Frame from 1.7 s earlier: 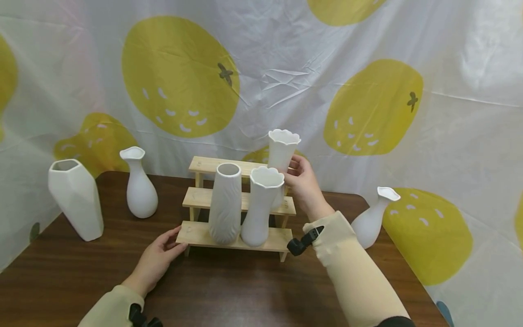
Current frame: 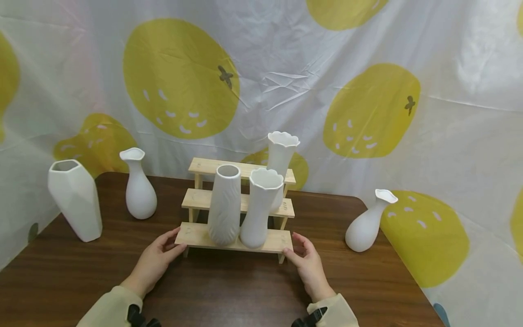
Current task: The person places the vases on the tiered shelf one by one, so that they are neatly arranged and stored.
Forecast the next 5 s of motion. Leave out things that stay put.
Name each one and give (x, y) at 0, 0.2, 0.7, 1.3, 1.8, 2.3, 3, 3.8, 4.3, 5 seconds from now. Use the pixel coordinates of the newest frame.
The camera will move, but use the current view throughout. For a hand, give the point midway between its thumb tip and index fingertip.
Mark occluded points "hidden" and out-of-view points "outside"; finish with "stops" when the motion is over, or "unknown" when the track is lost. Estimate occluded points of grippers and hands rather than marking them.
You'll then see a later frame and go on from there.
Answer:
left hand: (191, 230) (191, 230) (192, 231) (191, 230) (170, 218) (129, 207) (71, 199) (89, 190) (90, 191) (94, 190)

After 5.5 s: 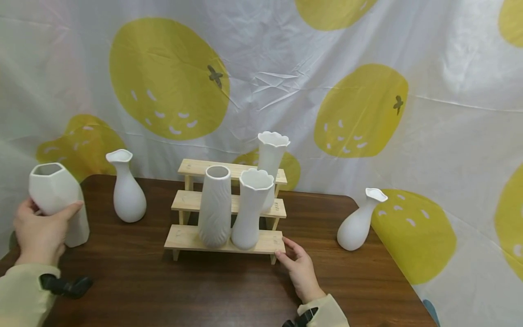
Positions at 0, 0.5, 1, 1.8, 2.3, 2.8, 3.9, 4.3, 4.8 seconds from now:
white faceted hexagonal vase: (60, 203) (64, 206) (82, 203) (124, 190) (148, 178) (164, 170) (197, 162) (204, 161) (211, 163)
left hand: (77, 196) (82, 197) (97, 196) (135, 183) (158, 170) (171, 162) (206, 156) (213, 155) (215, 158)

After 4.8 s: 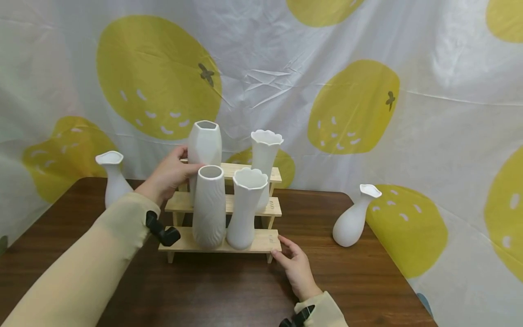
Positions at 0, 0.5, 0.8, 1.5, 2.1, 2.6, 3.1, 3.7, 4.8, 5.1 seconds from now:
left hand: (208, 158) (209, 158) (210, 158) (205, 155) (183, 160) (159, 174) (123, 180) (113, 187) (131, 190) (131, 191)

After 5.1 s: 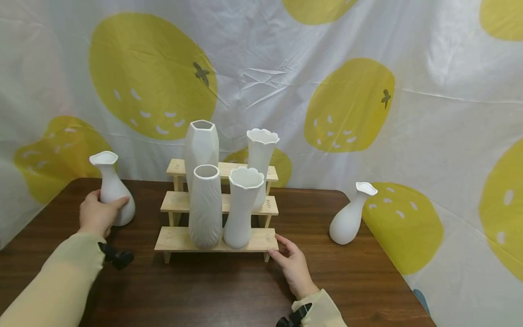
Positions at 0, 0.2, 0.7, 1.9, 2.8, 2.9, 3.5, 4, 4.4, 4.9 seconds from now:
white bulbous vase with flared neck: (114, 191) (115, 191) (119, 187) (133, 149) (167, 125) (170, 126) (179, 127) (183, 130) stops
left hand: (127, 192) (127, 192) (131, 189) (146, 153) (178, 133) (181, 134) (189, 134) (193, 137) stops

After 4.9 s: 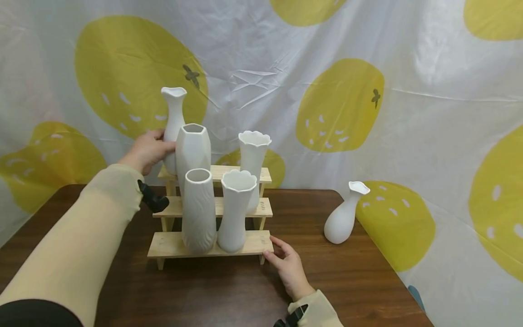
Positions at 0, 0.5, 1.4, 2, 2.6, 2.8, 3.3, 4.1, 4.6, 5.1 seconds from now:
left hand: (185, 138) (185, 138) (183, 139) (175, 148) (154, 166) (150, 177) (150, 208) (162, 236) (166, 239) (166, 240)
right hand: (270, 238) (270, 238) (269, 239) (270, 239) (270, 239) (270, 239) (270, 239) (270, 239) (271, 238) (295, 227)

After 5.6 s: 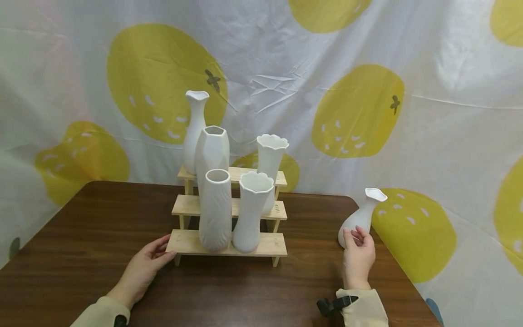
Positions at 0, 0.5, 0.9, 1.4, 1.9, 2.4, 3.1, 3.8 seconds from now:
white bulbous vase with flared neck: (359, 221) (359, 221) (360, 221) (360, 221) (360, 221) (359, 221) (356, 215) (352, 185)
right hand: (348, 224) (362, 218) (359, 213) (358, 212) (357, 213) (357, 213) (353, 206) (351, 177)

